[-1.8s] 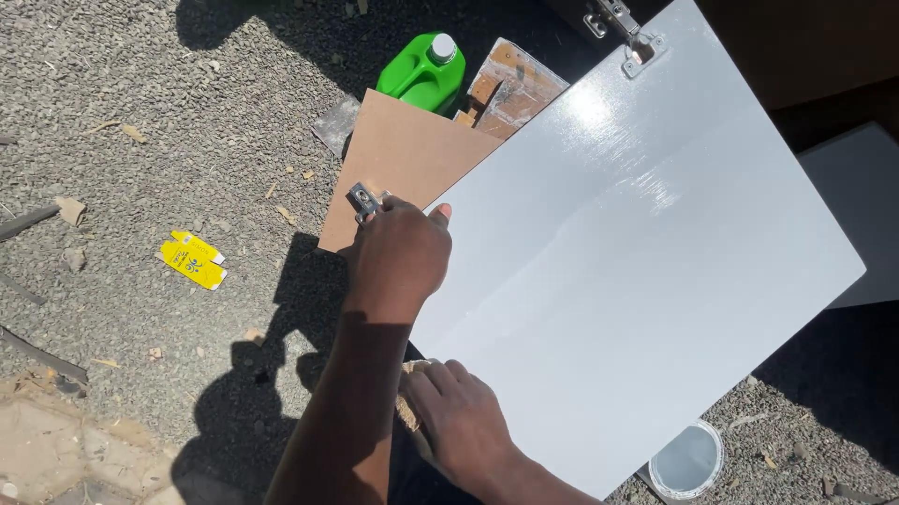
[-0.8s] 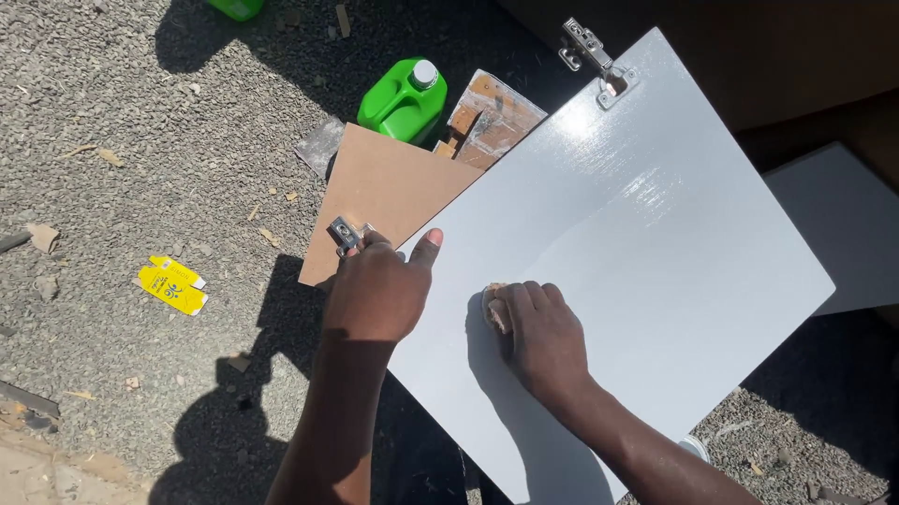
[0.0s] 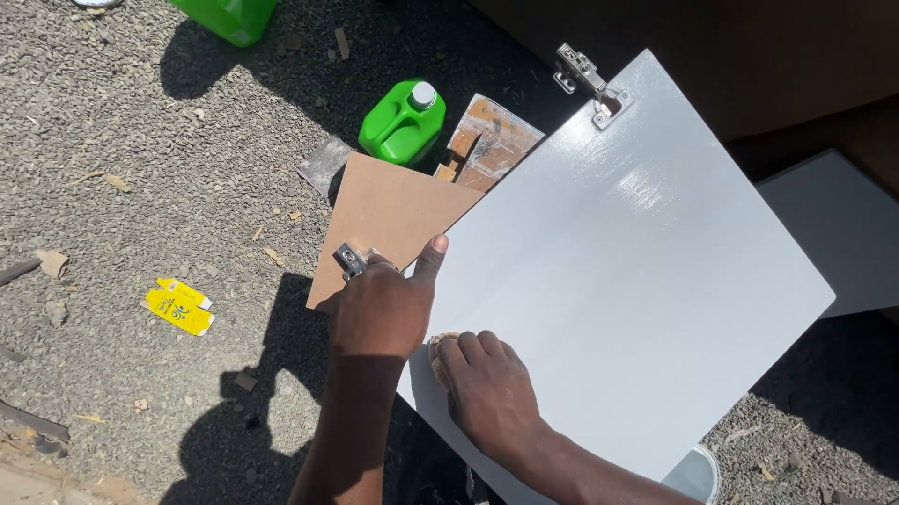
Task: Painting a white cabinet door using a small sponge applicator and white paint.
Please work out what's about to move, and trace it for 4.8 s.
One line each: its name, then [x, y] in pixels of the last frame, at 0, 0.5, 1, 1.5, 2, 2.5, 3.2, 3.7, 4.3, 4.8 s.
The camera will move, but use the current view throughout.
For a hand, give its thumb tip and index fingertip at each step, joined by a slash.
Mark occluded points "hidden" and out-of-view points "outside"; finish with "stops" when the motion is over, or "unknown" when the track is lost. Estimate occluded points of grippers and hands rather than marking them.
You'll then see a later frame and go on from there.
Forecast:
small sponge applicator: [438, 351] [656, 147] [512, 278] [581, 188] [489, 432] outside [670, 444] [648, 452] [680, 480] [679, 383]
metal cabinet hinge: [350, 261] [359, 257] [355, 269] [366, 257] [370, 287] stops
left hand: [432, 238]/[387, 283] [433, 238]/[379, 262] [424, 246]/[378, 280] [427, 231]/[400, 278] [380, 346]/[399, 314] outside outside outside outside [476, 354]/[471, 374]
right hand: [450, 365]/[452, 350] [665, 141]/[669, 147] [527, 279]/[525, 279] [586, 175]/[594, 181] [504, 446]/[499, 419] outside [669, 441]/[664, 439] [664, 452]/[661, 451] [690, 463]/[668, 464] [712, 381]/[662, 351]

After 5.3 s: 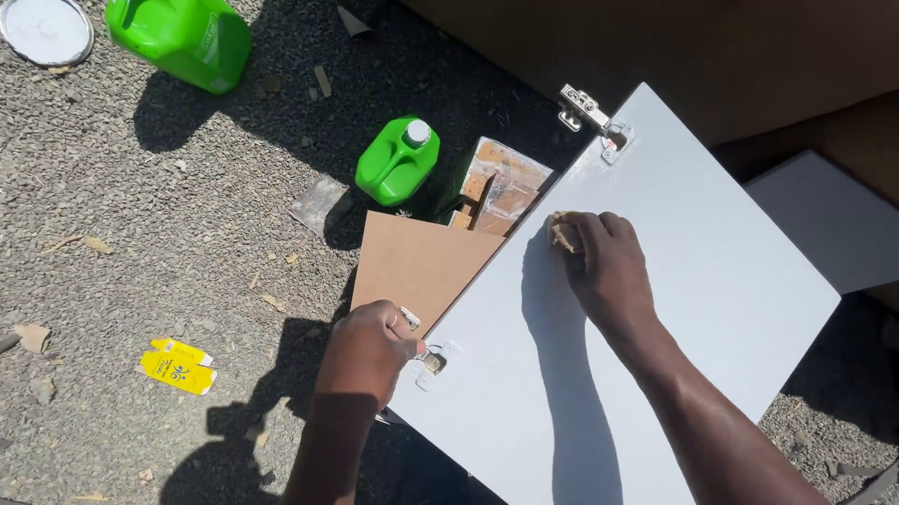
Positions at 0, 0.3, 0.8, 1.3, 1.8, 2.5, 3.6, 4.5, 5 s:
small sponge applicator: [565, 233] [582, 247] [685, 169] [669, 157] [638, 172] [524, 312] outside outside outside
metal cabinet hinge: [416, 345] [431, 360] [438, 372] [441, 376] [440, 366] [453, 349] [446, 270] stops
left hand: [410, 347]/[405, 345] [417, 345]/[413, 352] [420, 360]/[419, 373] [421, 362]/[418, 370] [418, 342]/[425, 360] [438, 333]/[436, 333] [507, 494]/outside outside outside
right hand: [566, 255]/[560, 232] [582, 267]/[578, 244] [681, 190]/[675, 173] [671, 171]/[662, 157] [642, 181]/[634, 178] [526, 329]/[523, 304] outside outside outside

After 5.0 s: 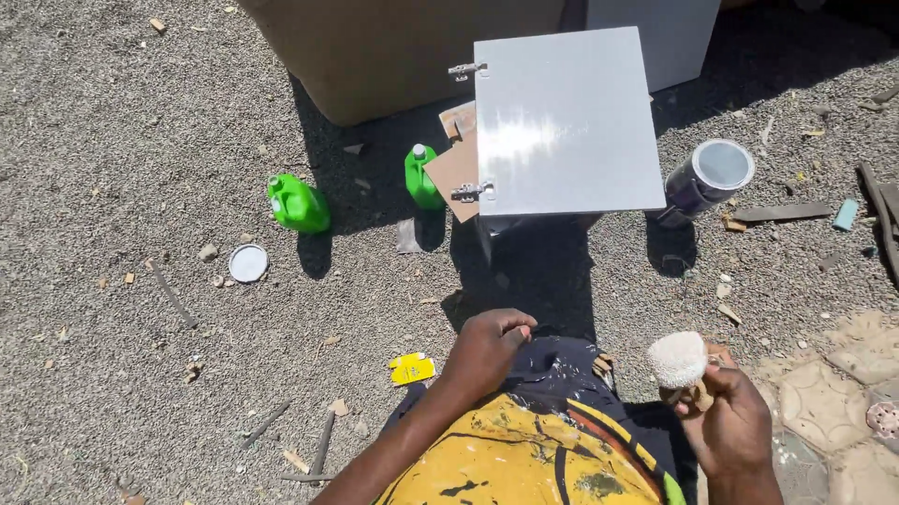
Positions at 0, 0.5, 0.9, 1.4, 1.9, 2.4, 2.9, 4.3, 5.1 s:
small sponge applicator: [678, 361] [643, 299] [560, 248] [517, 261] [477, 213] [430, 249] [420, 262] [415, 254] [413, 254]
metal cabinet hinge: [471, 192] [471, 192] [471, 192] [471, 192] [471, 192] [471, 192] [471, 192] [415, 185] [402, 155]
metal cabinet hinge: [465, 70] [465, 70] [465, 70] [465, 70] [465, 70] [465, 70] [425, 84] outside outside
left hand: [522, 332]/[526, 328] [519, 280]/[524, 283] [445, 192]/[449, 199] [415, 159]/[415, 175] [405, 162]/[404, 174] [383, 155]/[382, 162] [421, 124]/[410, 126] [415, 226]/[409, 226] [403, 203]/[410, 206]
right hand: [711, 368]/[690, 342] [670, 314]/[659, 292] [574, 266]/[580, 240] [508, 277]/[515, 257] [455, 209]/[456, 215] [421, 235]/[419, 249] [421, 245]/[406, 254] [423, 235]/[417, 240] [415, 234]/[409, 239]

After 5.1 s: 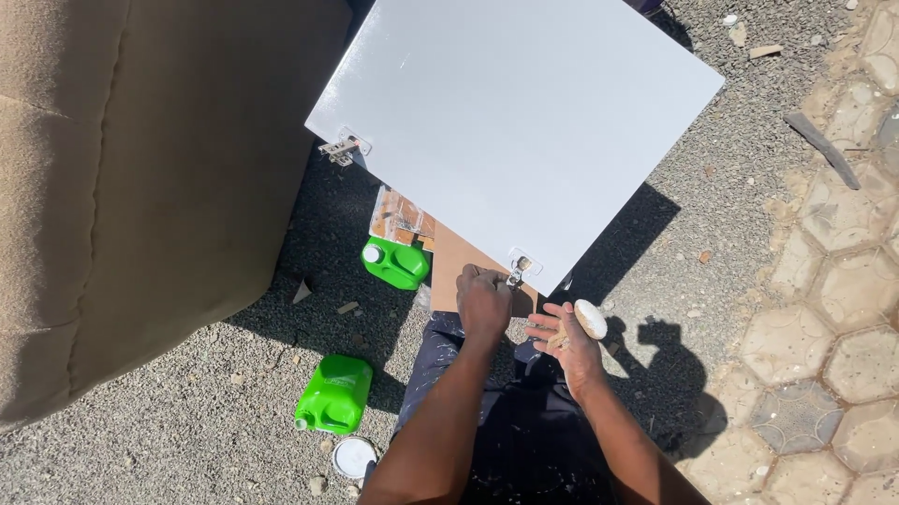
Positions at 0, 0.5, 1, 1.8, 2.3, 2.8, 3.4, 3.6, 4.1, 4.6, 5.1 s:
small sponge applicator: [590, 320] [590, 324] [582, 319] [583, 311] [582, 312] [578, 312] [586, 306] [595, 302] [603, 276] [671, 245] [822, 240]
metal cabinet hinge: [513, 279] [524, 287] [520, 287] [506, 276] [499, 277] [505, 277] [505, 275] [496, 267] [494, 240] [539, 226] [539, 226]
left hand: [498, 288]/[503, 280] [519, 294]/[517, 281] [500, 294]/[497, 302] [511, 278]/[492, 289] [505, 279]/[482, 281] [513, 278]/[489, 279] [493, 276]/[480, 280] [495, 269]/[472, 277] [486, 245]/[468, 258] [472, 238]/[477, 246] [540, 279]/[547, 285]
right hand: [573, 304]/[548, 305] [573, 310]/[548, 313] [563, 306]/[540, 310] [562, 302]/[545, 305] [560, 301]/[544, 304] [556, 303]/[541, 306] [563, 298]/[548, 299] [571, 292]/[556, 294] [581, 270]/[565, 273] [645, 251]/[624, 246] [783, 261]/[771, 262]

